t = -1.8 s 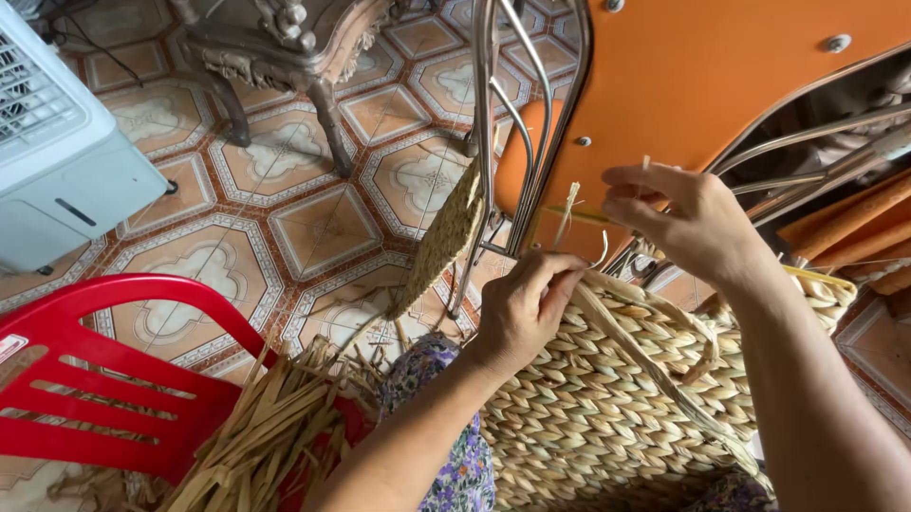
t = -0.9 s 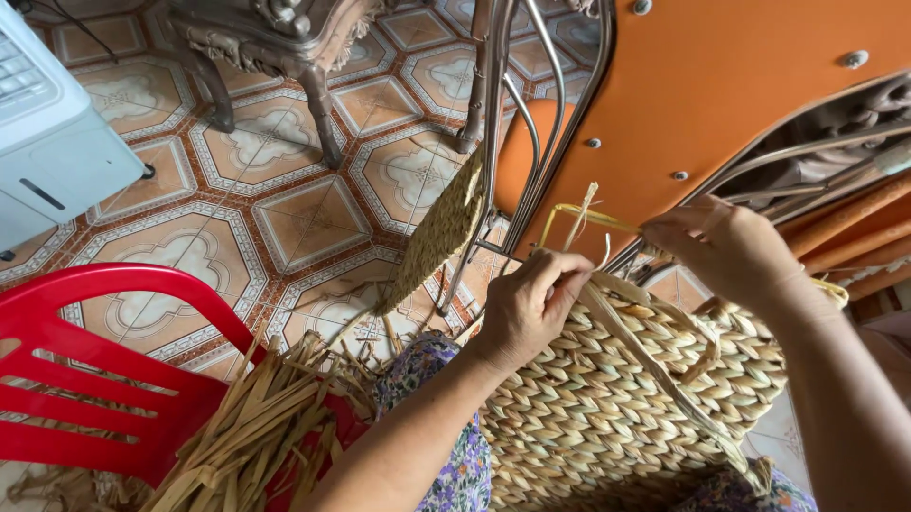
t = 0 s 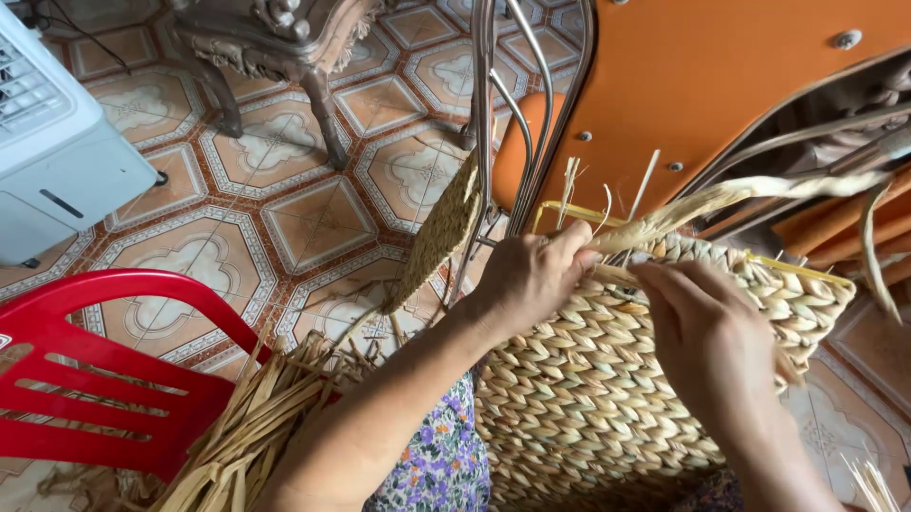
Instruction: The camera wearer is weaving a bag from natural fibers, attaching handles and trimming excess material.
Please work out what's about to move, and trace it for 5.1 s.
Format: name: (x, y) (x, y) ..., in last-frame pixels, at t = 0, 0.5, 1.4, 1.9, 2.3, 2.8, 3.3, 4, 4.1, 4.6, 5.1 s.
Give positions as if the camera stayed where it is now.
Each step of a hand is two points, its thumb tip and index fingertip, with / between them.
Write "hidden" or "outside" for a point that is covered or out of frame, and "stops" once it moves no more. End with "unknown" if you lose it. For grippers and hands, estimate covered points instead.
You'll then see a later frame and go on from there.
woven fiber bag panel: (626, 377) (626, 377) (621, 380) (627, 373) (625, 363) (635, 379) (643, 387) (642, 384) (645, 386) (634, 380) (637, 381)
long twisted fiber strand: (747, 188) (731, 322) (691, 327) (679, 335) (667, 342) (607, 307) (663, 338) (678, 342) (681, 344) (628, 301) (714, 325)
short tan fiber strand: (626, 279) (655, 356) (617, 363) (640, 218) (591, 264) (620, 270) (644, 275) (668, 299) (667, 298) (579, 247) (600, 271)
left hand: (591, 250)/(580, 252) (596, 251)/(594, 263) (593, 262)/(583, 256) (599, 301)/(582, 293) (590, 279)/(583, 262) (596, 254)/(601, 243) (596, 245)/(589, 250) (588, 247)/(582, 253) (572, 246)/(575, 242) (603, 255)/(606, 251) (618, 258)/(615, 254)
right hand: (640, 286)/(639, 272) (650, 302)/(633, 291) (617, 370)/(644, 358) (646, 259)/(635, 252) (625, 252)/(611, 232) (589, 293)/(632, 275) (670, 294)/(663, 285) (735, 326)/(726, 319) (753, 325)/(741, 325) (632, 292)/(635, 282) (613, 263)/(619, 271)

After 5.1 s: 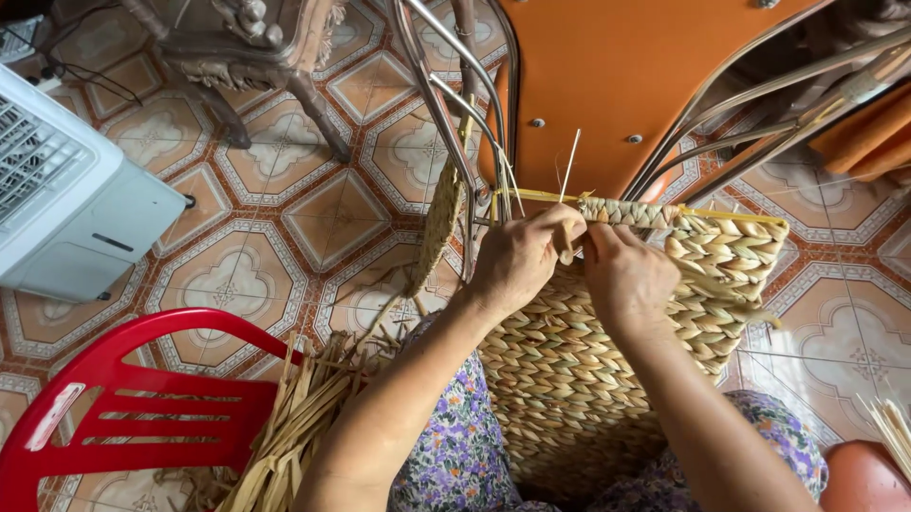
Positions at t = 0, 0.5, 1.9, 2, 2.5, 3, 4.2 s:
woven fiber bag panel: (615, 344) (613, 343) (595, 335) (598, 336) (586, 335) (589, 334) (593, 331)
long twisted fiber strand: (690, 277) (681, 278) (429, 338) (422, 335) (478, 375) (492, 393) (511, 223)
short tan fiber strand: (564, 245) (561, 233) (597, 290) (584, 283) (568, 195) (569, 193) hidden
left hand: (578, 229)/(578, 224) (556, 212)/(547, 207) (427, 352)/(458, 355) (433, 334)/(445, 364) (549, 222)/(551, 214) (547, 220)/(547, 213) (517, 228)/(503, 227)
right hand: (583, 230)/(592, 235) (573, 250)/(561, 219) (582, 264)/(573, 225) (575, 246)/(562, 222) (564, 222)/(560, 221) (562, 210)/(561, 215) (532, 242)/(536, 213)

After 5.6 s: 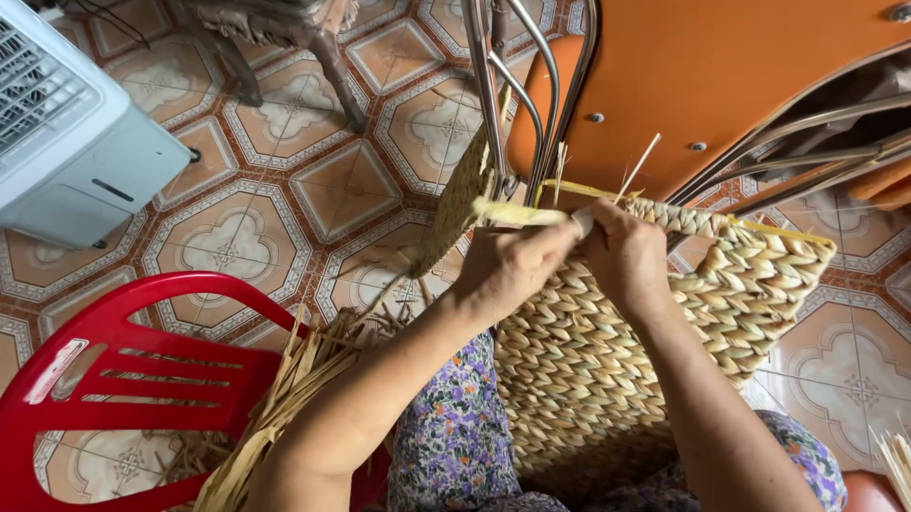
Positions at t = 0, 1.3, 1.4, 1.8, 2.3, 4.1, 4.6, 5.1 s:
woven fiber bag panel: (626, 341) (649, 359) (640, 347) (654, 332) (598, 343) (558, 323) (567, 324) (559, 321)
long twisted fiber strand: (520, 215) (488, 230) (487, 218) (503, 211) (470, 221) (447, 213) (457, 210) (436, 210)
short tan fiber strand: hidden (567, 267) (559, 255) (572, 249) (530, 244) (507, 237) (516, 238) (509, 240)
thin bamboo stick: hidden hidden outside outside hidden hidden (587, 250) (574, 186)
left hand: (573, 242)/(575, 235) (528, 236)/(530, 226) (519, 217)/(517, 214) (530, 212)/(528, 212) (516, 216)/(514, 211) (498, 210)/(496, 213) (508, 245)/(500, 247) (548, 251)/(534, 230)
right hand: (591, 221)/(586, 218) outside/(903, 481) outside outside outside/(908, 502) unknown

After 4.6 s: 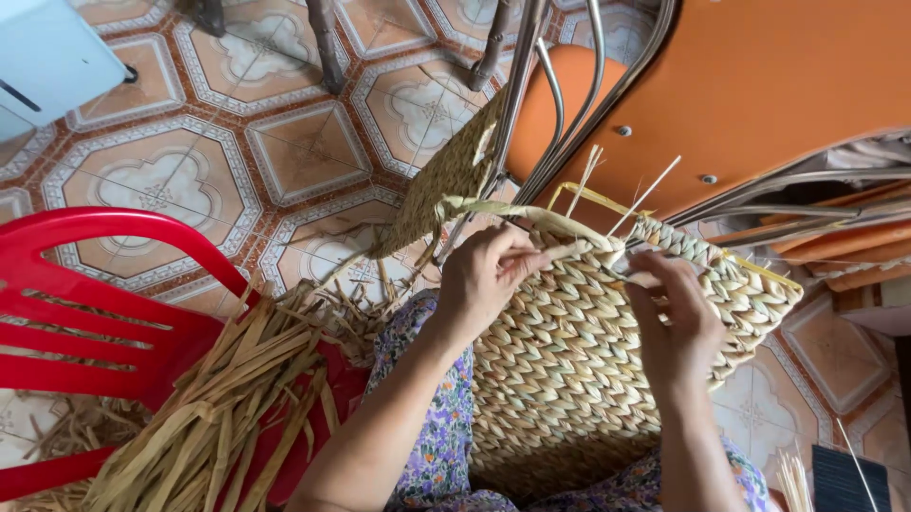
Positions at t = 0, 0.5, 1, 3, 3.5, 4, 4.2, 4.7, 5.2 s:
woven fiber bag panel: (598, 348) (591, 344) (594, 343) hidden hidden (608, 376) (618, 366) (618, 366) (627, 383)
long twisted fiber strand: (491, 208) (475, 205) hidden hidden (545, 280) (545, 280) (545, 280) (545, 280) hidden
short tan fiber strand: (562, 252) (568, 255) (551, 185) hidden hidden hidden (566, 249) (566, 249) hidden
flat tan fiber strand: hidden hidden hidden hidden hidden (265, 353) (359, 360) (445, 343) (440, 313)
thin bamboo stick: (621, 276) (613, 209) (674, 232) stops
left hand: (539, 255)/(526, 254) (587, 270)/(579, 247) (534, 212)/(544, 203) unknown
right hand: (634, 286)/(642, 262) (599, 223)/(602, 218) (573, 215)/(574, 202) unknown

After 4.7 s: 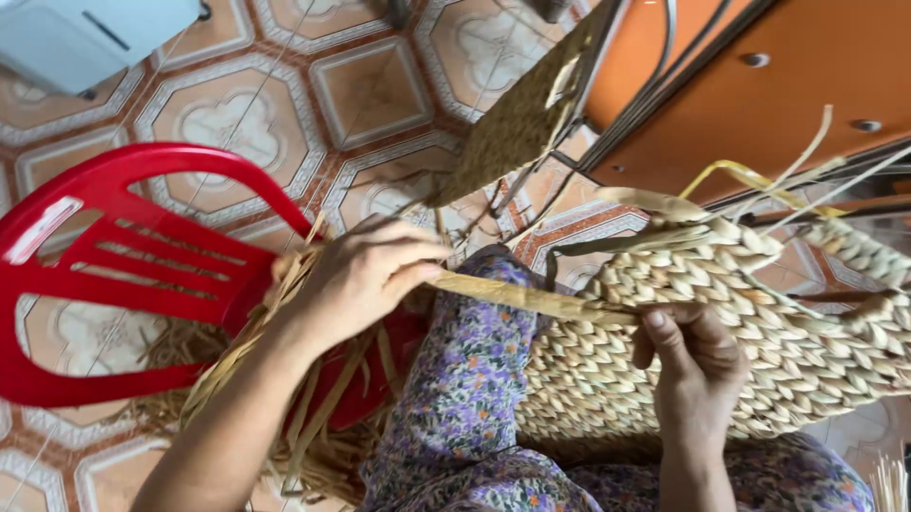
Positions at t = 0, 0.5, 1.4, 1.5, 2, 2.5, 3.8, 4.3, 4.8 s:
woven fiber bag panel: (697, 341) (693, 356) (690, 354) (689, 347) (692, 348) (685, 346) (659, 322) (712, 392) (694, 353)
long twisted fiber strand: (612, 245) hidden hidden hidden hidden (685, 79) (594, 130) (609, 174) (606, 157)
flat tan fiber strand: (498, 292) (495, 258) (739, 213) (712, 210) (628, 236) (555, 258) (710, 265) (710, 265) (651, 254)
left hand: (437, 285)/(440, 279) (684, 249)/(691, 232) (690, 223)/(686, 215) (661, 262)/(672, 218) (692, 199)/(668, 182) (663, 220)/(652, 213) (627, 124)/(633, 142) (594, 171)/(608, 192) (651, 195)/(652, 197)
right hand: (653, 315)/(646, 318) (747, 247)/(774, 216) (731, 211)/(732, 212) (730, 200)/(735, 212) (680, 214)/(699, 190) (707, 201)/(720, 192) outside unknown

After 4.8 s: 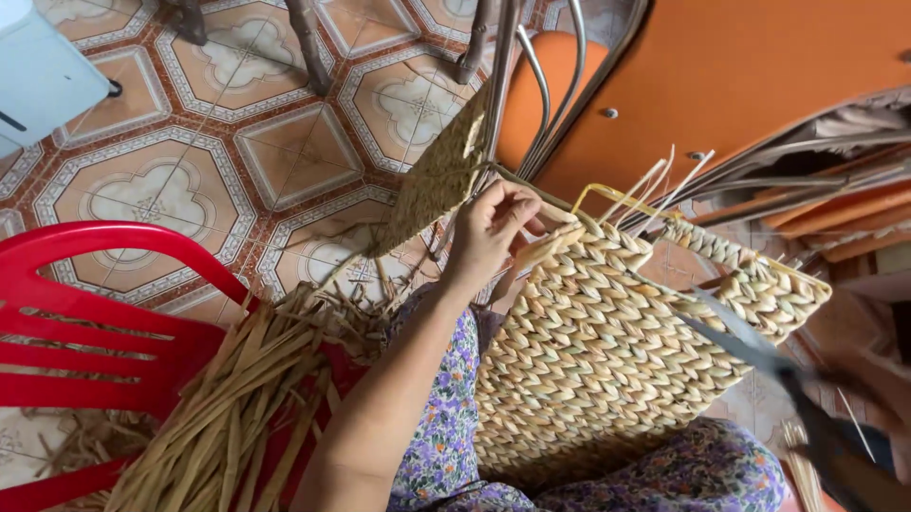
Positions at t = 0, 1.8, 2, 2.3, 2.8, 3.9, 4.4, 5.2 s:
woven fiber bag panel: (609, 341) (620, 321) (626, 323) (623, 335) (618, 334) (621, 323) (618, 321) (613, 322)
long twisted fiber strand: (498, 178) (478, 165) (487, 186) (575, 276) (569, 186) (575, 270) (569, 270) (560, 250)
flat tan fiber strand: (534, 253) (544, 220) (544, 220) (537, 214) (530, 207) hidden hidden (603, 192)
left hand: (534, 204)/(536, 206) (526, 180)/(536, 179) (548, 190)/(547, 182) (552, 240)/(556, 226) (570, 237)/(544, 206) (564, 215)/(589, 205) (570, 218)/(584, 205) (569, 206)/(571, 178)

